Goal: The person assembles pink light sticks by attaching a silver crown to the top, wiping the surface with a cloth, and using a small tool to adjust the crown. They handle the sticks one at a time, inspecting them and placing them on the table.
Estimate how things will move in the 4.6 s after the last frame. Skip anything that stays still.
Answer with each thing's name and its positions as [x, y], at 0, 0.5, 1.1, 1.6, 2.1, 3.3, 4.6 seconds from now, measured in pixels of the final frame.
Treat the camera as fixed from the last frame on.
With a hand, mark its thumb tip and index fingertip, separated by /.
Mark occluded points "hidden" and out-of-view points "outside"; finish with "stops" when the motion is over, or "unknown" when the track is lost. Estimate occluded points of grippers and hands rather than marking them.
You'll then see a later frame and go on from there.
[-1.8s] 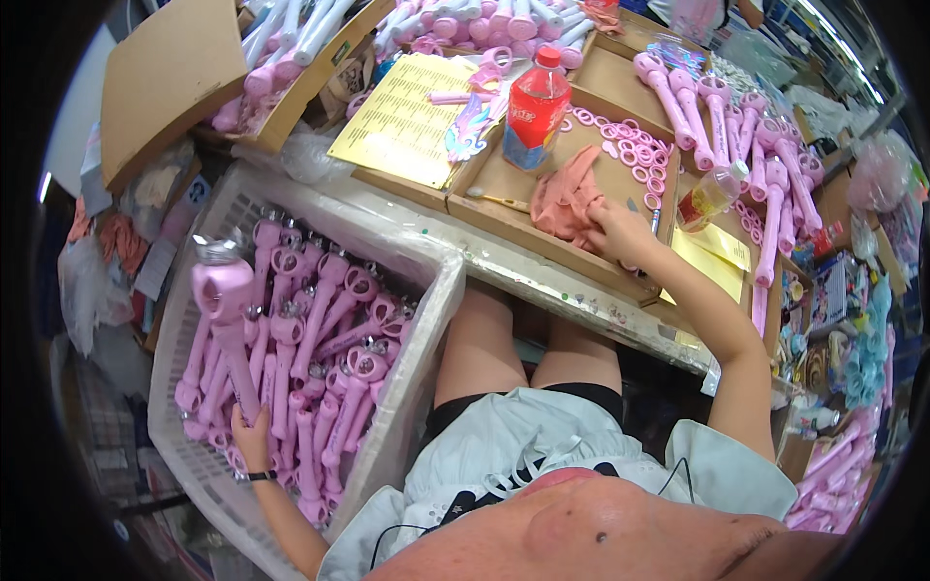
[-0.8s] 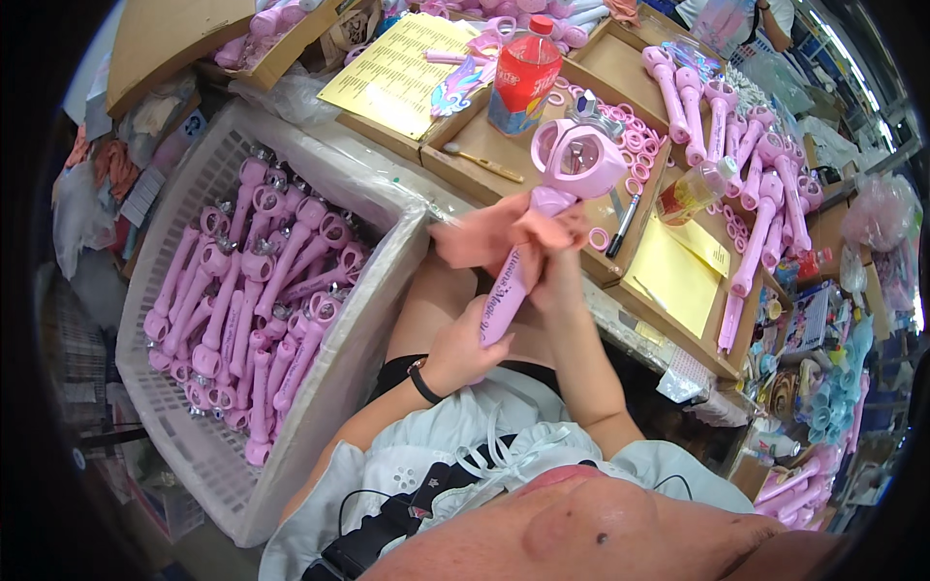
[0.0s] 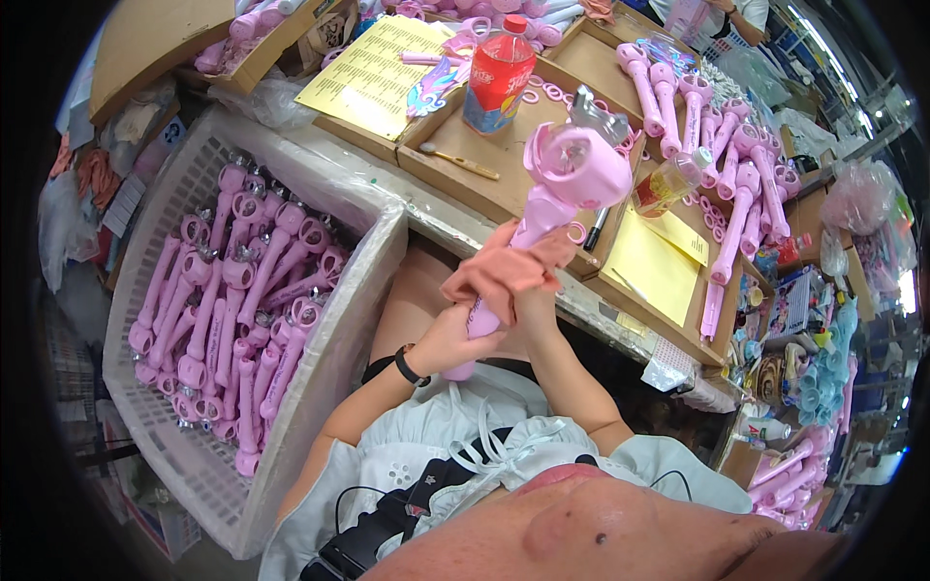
pink light stick with silver crown: [535, 232] [422, 271] [404, 265] [410, 268] [397, 262] [454, 289] [480, 309]
salmon wiping cloth: [506, 269] [456, 327] [519, 370] [524, 363] [502, 368] [499, 289] [572, 250]
left hand: [501, 336]/[497, 320] [394, 254]/[410, 214] [322, 225]/[373, 198] [323, 227]/[378, 206] [309, 237]/[383, 208] [435, 224]/[480, 221] [496, 297]/[490, 269]
right hand: [489, 268]/[482, 258] [440, 355]/[448, 305] [500, 351]/[487, 320] [507, 331]/[497, 322] [457, 384]/[470, 335] [467, 298]/[469, 271] [555, 218]/[522, 210]

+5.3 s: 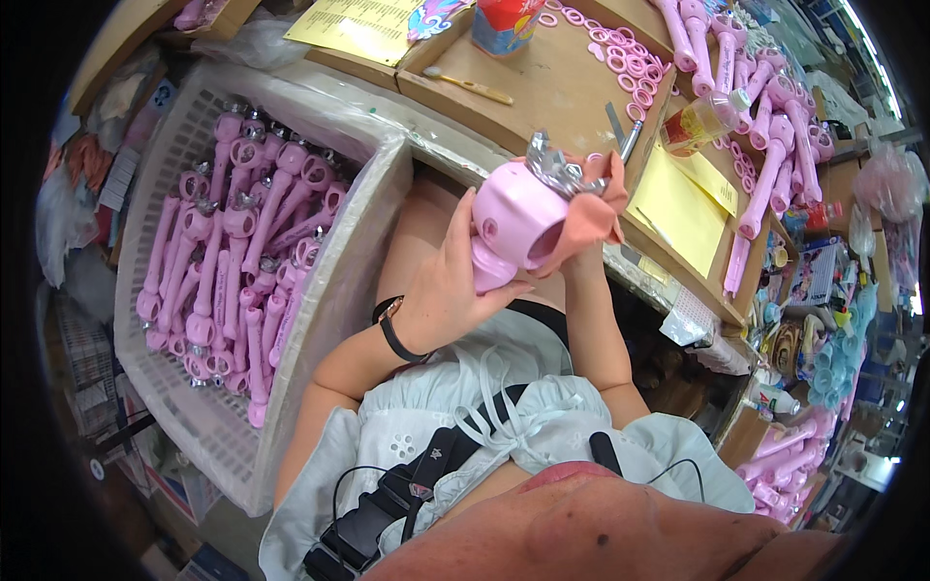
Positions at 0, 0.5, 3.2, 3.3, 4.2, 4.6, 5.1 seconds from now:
pink light stick with silver crown: [501, 247] [489, 274] [459, 162] [459, 162] [468, 204] [477, 197] [466, 202]
salmon wiping cloth: [593, 215] [597, 219] [560, 105] stops
left hand: [524, 288]/[469, 190] [485, 272]/[515, 249] [473, 178]/[468, 136] [477, 179]/[468, 141] [432, 143]/[409, 112] [405, 145]/[409, 111] [428, 141]/[389, 119]
right hand: [553, 185]/[586, 147] [580, 210]/[561, 150] [459, 275]/[476, 248] [461, 277]/[479, 250] [511, 334]/[493, 314] [519, 324]/[489, 306] [495, 289]/[510, 251]

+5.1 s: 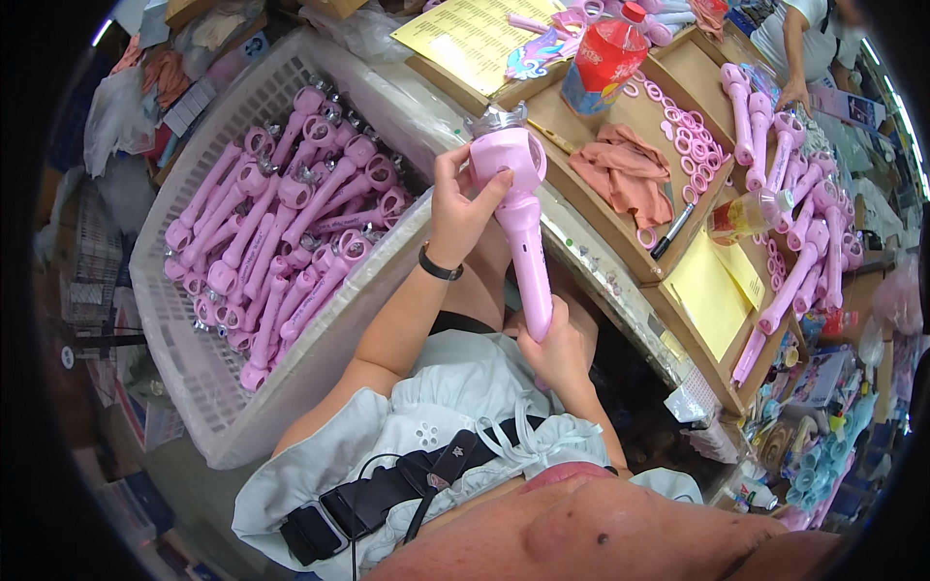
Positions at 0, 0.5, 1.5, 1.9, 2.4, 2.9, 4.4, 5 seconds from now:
pink light stick with silver crown: [523, 240] [520, 240] [460, 247] [460, 251] [460, 254] [462, 253] [457, 246] [475, 252]
left hand: [507, 175]/[475, 144] [478, 182]/[452, 147] [362, 204]/[449, 173] [366, 208]/[452, 176] [365, 209]/[450, 180] [368, 208]/[452, 180] [362, 214]/[439, 171] [375, 224]/[431, 175]
right hand: [525, 327]/[548, 296] [510, 341]/[526, 306] [748, 291]/[759, 277] [747, 289]/[754, 281] [748, 292]/[757, 280] [747, 293]/[756, 277] [743, 298]/[754, 297] [787, 306]/[787, 307]

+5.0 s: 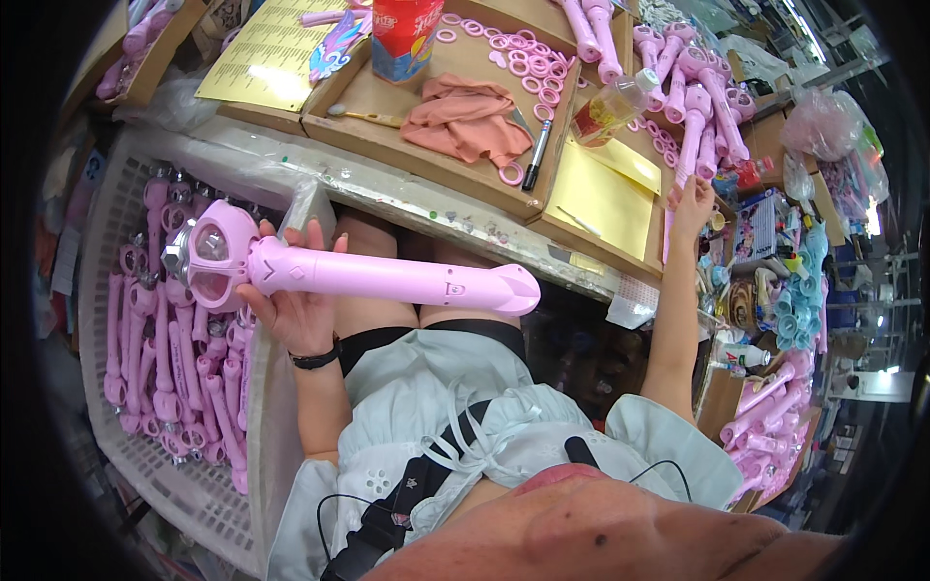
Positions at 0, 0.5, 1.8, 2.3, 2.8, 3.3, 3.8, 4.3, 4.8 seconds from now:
pink light stick with silver crown: [341, 275] [330, 262] [303, 302] [306, 298] [292, 304] [339, 205] [362, 175] [373, 180] [346, 222]
clear printed label sticker: hidden [573, 238] hidden [426, 257] [390, 256] [400, 258] [407, 259] [414, 263] hidden
left hand: [241, 298]/[268, 221] [254, 301]/[271, 236] [283, 349]/[266, 271] [287, 344]/[267, 270] [275, 362]/[243, 282] [287, 194]/[338, 147] [383, 241]/[362, 201] [369, 210]/[423, 239] [352, 221]/[387, 189]
right hand: [691, 177]/[692, 179] [596, 219]/[595, 221] unknown

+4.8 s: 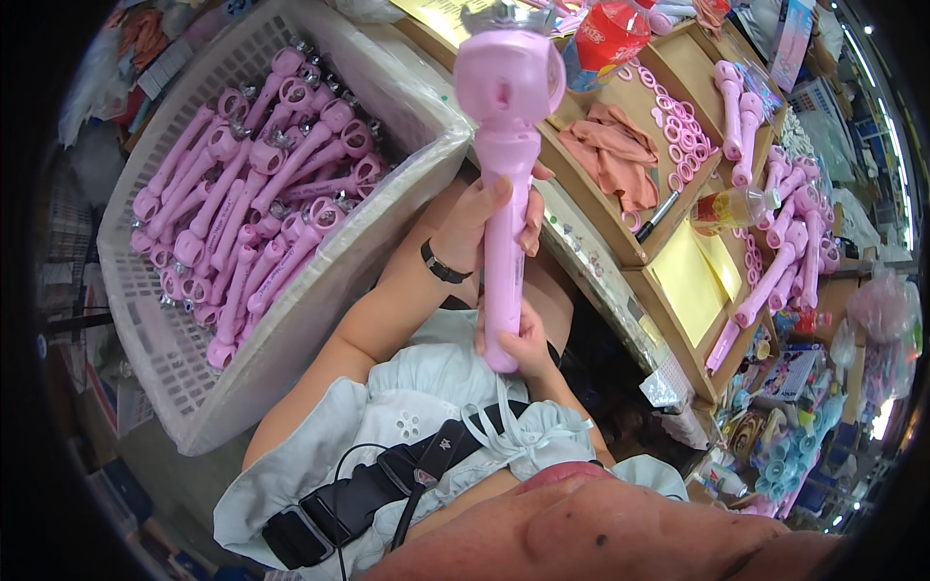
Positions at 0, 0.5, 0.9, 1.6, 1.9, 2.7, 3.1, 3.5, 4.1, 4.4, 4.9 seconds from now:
pink light stick with silver crown: [506, 182] [492, 180] [485, 182] [551, 146] [733, 87] [780, 159] [771, 167] stops
small bottle of yellow liquid: [732, 208] [732, 208] [732, 208] [732, 208] [732, 208] [732, 208] [732, 208] [735, 211] [768, 253] stops
folded yellow label sheet: [695, 280] [695, 280] [695, 280] [695, 280] [695, 280] [695, 280] [695, 280] [695, 280] [695, 280] [705, 269] [688, 315]
left hand: [511, 184]/[543, 176] [486, 146]/[504, 148] [405, 121]/[493, 108] [502, 196]/[512, 173] [491, 247]/[498, 231] [479, 301]/[482, 278] [501, 313]/[509, 289] [517, 328]/[530, 307] [502, 331]/[511, 312] [538, 327]/[554, 311] [674, 269]/[675, 249]
right hand: [495, 328]/[489, 295] [486, 329]/[508, 266] [500, 344]/[500, 286] [544, 323]/[565, 264] [703, 175]/[696, 153] [776, 166]/[766, 172] [740, 212]/[749, 193] [728, 213]/[746, 203] [722, 267]/[747, 259] [729, 280]/[732, 276] [667, 359]/[679, 346]

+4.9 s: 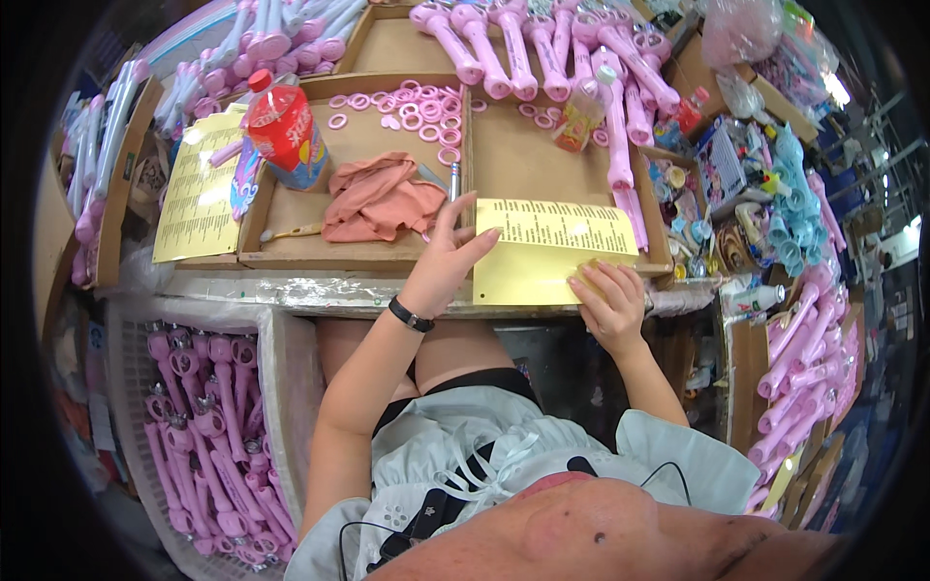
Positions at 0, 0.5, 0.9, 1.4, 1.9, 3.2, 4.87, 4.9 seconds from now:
folded yellow label sheet: [552, 251] [541, 249] [546, 255] [541, 259] [545, 260] [538, 214] stops
left hand: [494, 237]/[488, 214] [488, 283]/[478, 254] [519, 279]/[513, 224] [511, 293]/[519, 253] [521, 241]/[520, 230] [477, 175]/[495, 161] [508, 269]/[526, 211] [508, 269]/[526, 211]
right hand: [579, 296]/[574, 280] [545, 268]/[550, 221] [546, 284]/[550, 234] [549, 291]/[551, 252] [558, 244]/[557, 232] [587, 190]/[579, 180] [555, 151]/[590, 115] [566, 129]/[613, 102]

